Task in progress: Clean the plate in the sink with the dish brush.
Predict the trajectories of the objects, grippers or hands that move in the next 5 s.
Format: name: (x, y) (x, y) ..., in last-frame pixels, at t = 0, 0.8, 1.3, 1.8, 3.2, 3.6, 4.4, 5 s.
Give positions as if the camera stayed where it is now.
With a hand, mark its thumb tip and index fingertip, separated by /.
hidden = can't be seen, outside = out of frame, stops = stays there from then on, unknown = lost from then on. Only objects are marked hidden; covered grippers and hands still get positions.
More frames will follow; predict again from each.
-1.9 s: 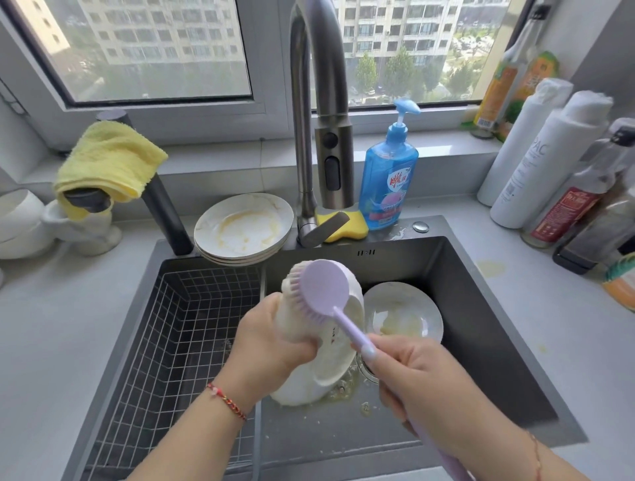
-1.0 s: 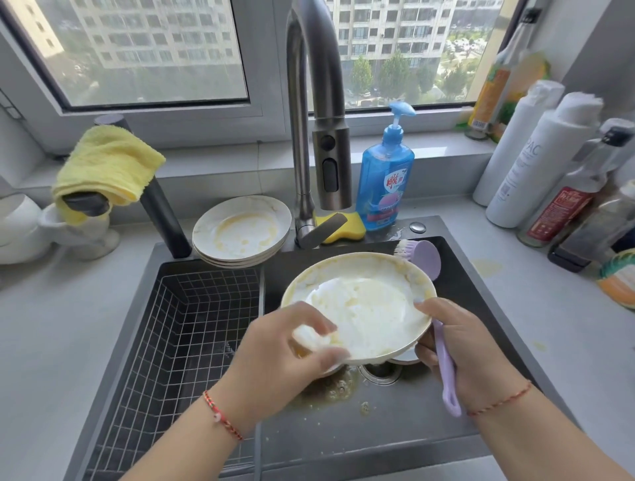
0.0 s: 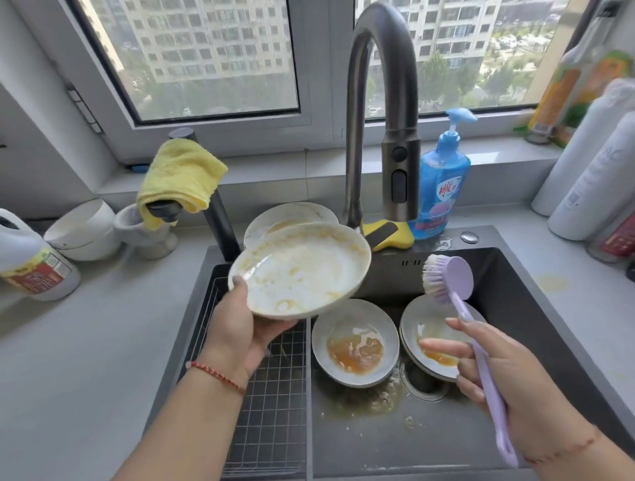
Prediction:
purple dish brush: (476, 347) (487, 342) (482, 340) (491, 347) (510, 361) (513, 364) (474, 370) (430, 389)
white shallow plate: (301, 270) (288, 236) (289, 234) stops
white shallow plate: (355, 341) (355, 341) (355, 341) (355, 341) (366, 330) (372, 320) (425, 334) (440, 379)
left hand: (239, 275)/(269, 271) (265, 243)/(252, 253) (259, 250)/(264, 260) (260, 247)/(283, 268) (342, 363)/(331, 368) (347, 344)/(341, 346) (358, 334)/(375, 334) (357, 355)/(377, 356)
right hand: (455, 315)/(445, 320) (467, 321)/(458, 321) (462, 322)/(452, 322) (470, 329)/(459, 327) (488, 340)/(478, 339) (491, 344)/(482, 345) (468, 365)/(442, 338) (424, 375)/(394, 353)

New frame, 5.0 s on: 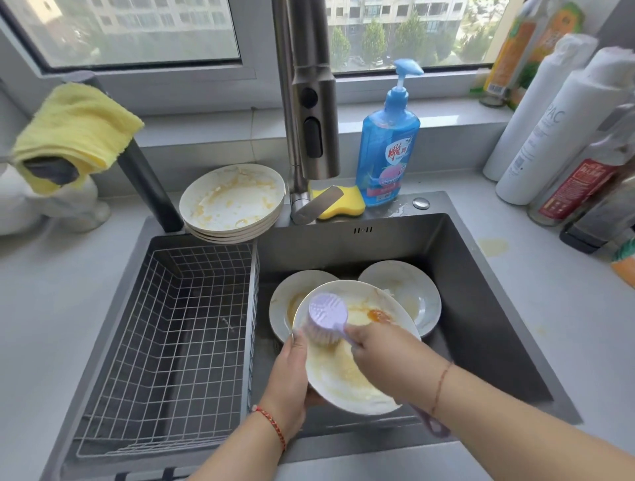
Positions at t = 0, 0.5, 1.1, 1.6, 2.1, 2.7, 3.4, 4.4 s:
purple dish brush: (365, 353) (393, 408) (439, 415) (409, 331) (358, 325) (383, 301) (372, 296) (419, 283)
white shallow plate: (355, 345) (343, 348) (344, 358) (350, 338) (348, 319) (345, 309) (345, 307) (327, 302)
left hand: (297, 324)/(320, 324) (286, 329)/(309, 327) (287, 331)/(310, 329) (290, 313)/(313, 310) (286, 294)/(323, 303) (288, 288)/(314, 289) (286, 284)/(309, 283) (274, 281)/(295, 279)
right hand: (359, 340)/(333, 320) (384, 392)/(379, 399) (411, 392)/(391, 378) (390, 319)/(381, 310) (347, 316)/(337, 316) (372, 288)/(352, 276) (360, 285)/(333, 274) (407, 278)/(403, 256)

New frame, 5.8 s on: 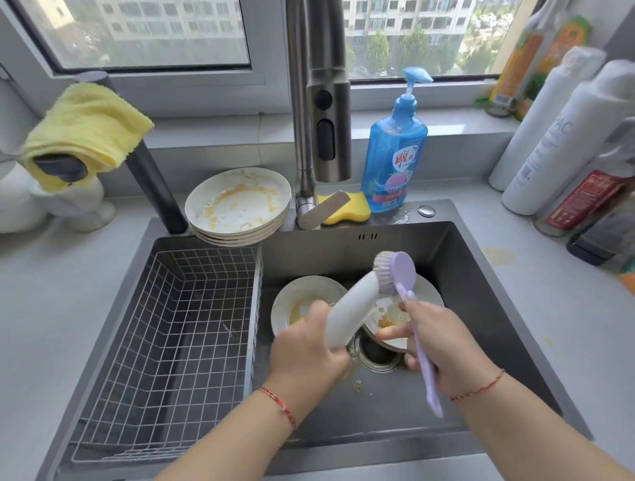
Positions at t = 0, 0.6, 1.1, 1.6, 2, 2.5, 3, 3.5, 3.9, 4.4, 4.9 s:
purple dish brush: (416, 327) (424, 320) (432, 321) (413, 331) (416, 291) (423, 321) (402, 316) (369, 331) (416, 341) (422, 298) (422, 290)
white shallow plate: (352, 309) (334, 318) (335, 320) (343, 299) (350, 336) (322, 311) (323, 312) (329, 318) (320, 293) (341, 294) (345, 326)
left hand: (340, 344)/(326, 318) (332, 330)/(317, 309) (330, 334)/(316, 309) (342, 322)/(312, 280) (350, 343)/(334, 302) (322, 320)/(304, 296) (323, 320)/(302, 301) (331, 295)/(310, 276) (325, 308)/(298, 280) (334, 316)/(304, 278) (342, 327)/(319, 294)
right hand: (400, 288)/(389, 302) (407, 292)/(382, 270) (414, 297)/(394, 306) (374, 314)/(380, 317) (389, 333)/(398, 294) (408, 307)/(394, 279) (383, 309)/(365, 270) (356, 326)/(326, 277) (390, 322)/(390, 330) (378, 311)/(404, 306) (382, 328)/(409, 287)

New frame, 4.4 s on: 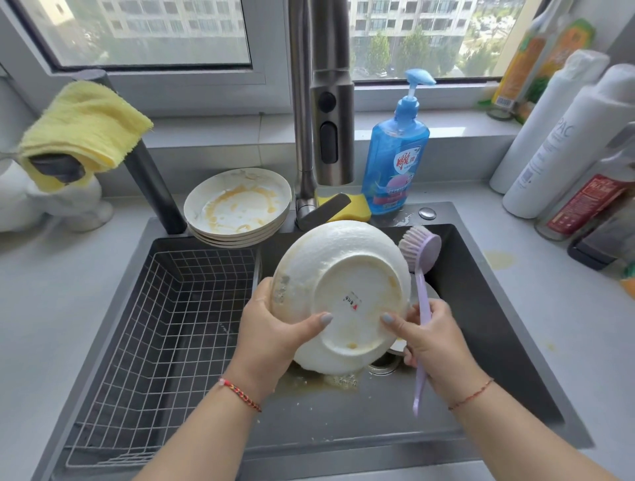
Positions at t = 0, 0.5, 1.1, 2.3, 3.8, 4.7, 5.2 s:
purple dish brush: (424, 303) (424, 295) (420, 330) (407, 322) (425, 305) (427, 329) (356, 331)
white shallow plate: (341, 298) (345, 330) (325, 309) (328, 318) (344, 334) (314, 324) (312, 322)
left hand: (335, 321)/(304, 281) (343, 332)/(319, 298) (324, 322)/(301, 299) (325, 329)/(305, 306) (336, 348)/(322, 309) (313, 336)/(293, 307) (312, 329)/(288, 301)
right hand: (379, 316)/(405, 310) (383, 333)/(410, 291) (410, 312)/(386, 300) (396, 309)/(370, 297) (385, 336)/(401, 294) (415, 312)/(381, 306) (349, 318)/(320, 295)

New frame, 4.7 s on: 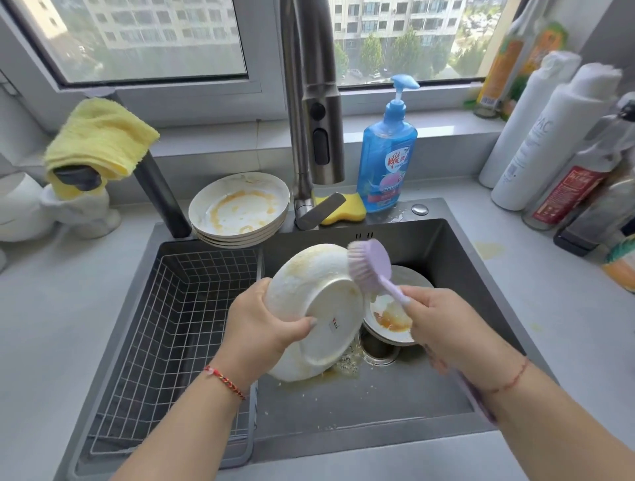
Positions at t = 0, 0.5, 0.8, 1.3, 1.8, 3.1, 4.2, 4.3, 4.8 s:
purple dish brush: (417, 312) (352, 314) (415, 316) (390, 352) (383, 350) (409, 302) (391, 355) (391, 352) (384, 342)
white shallow plate: (315, 312) (313, 312) (300, 305) (293, 302) (287, 289) (287, 293) (247, 249) (245, 230) (226, 204)
left hand: (313, 324)/(295, 297) (312, 317)/(289, 294) (292, 307)/(272, 280) (288, 295)/(271, 276) (282, 283)/(266, 264) (262, 283)/(269, 258) (252, 271)/(228, 241) (243, 263)/(223, 243) (231, 237)/(217, 225)
right hand: (406, 297)/(374, 294) (344, 303)/(318, 284) (400, 295)/(383, 301) (377, 334)/(349, 309) (372, 333)/(346, 312) (395, 287)/(372, 270) (384, 343)/(359, 326) (385, 343)/(361, 320) (374, 340)/(352, 315)

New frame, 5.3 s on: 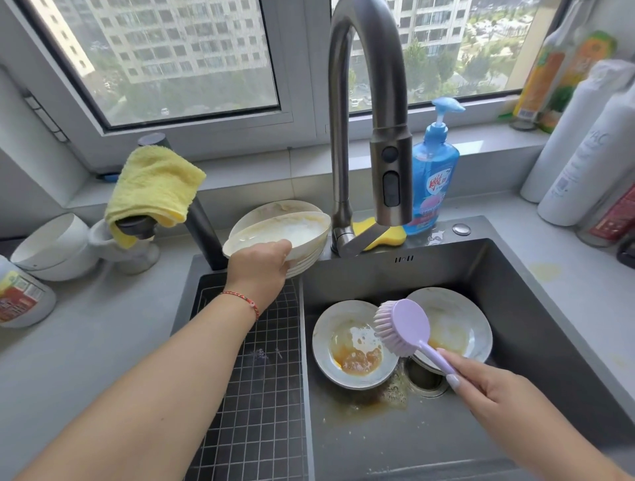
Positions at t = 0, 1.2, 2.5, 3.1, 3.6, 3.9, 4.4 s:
purple dish brush: (456, 377) (506, 385) hidden (506, 384) (476, 408) (433, 402) (480, 422)
white shallow plate: (354, 343) (363, 339) (363, 328) (389, 332) (395, 356) (411, 363) (395, 362)
left hand: (283, 275)/(276, 270) (349, 344)/(348, 330) (355, 340)/(337, 343) (355, 336)/(368, 339) (341, 346)/(356, 342) (354, 341)/(362, 343) (335, 345)/(351, 341)
right hand: (445, 368)/(428, 348) (491, 375)/(470, 346) unknown

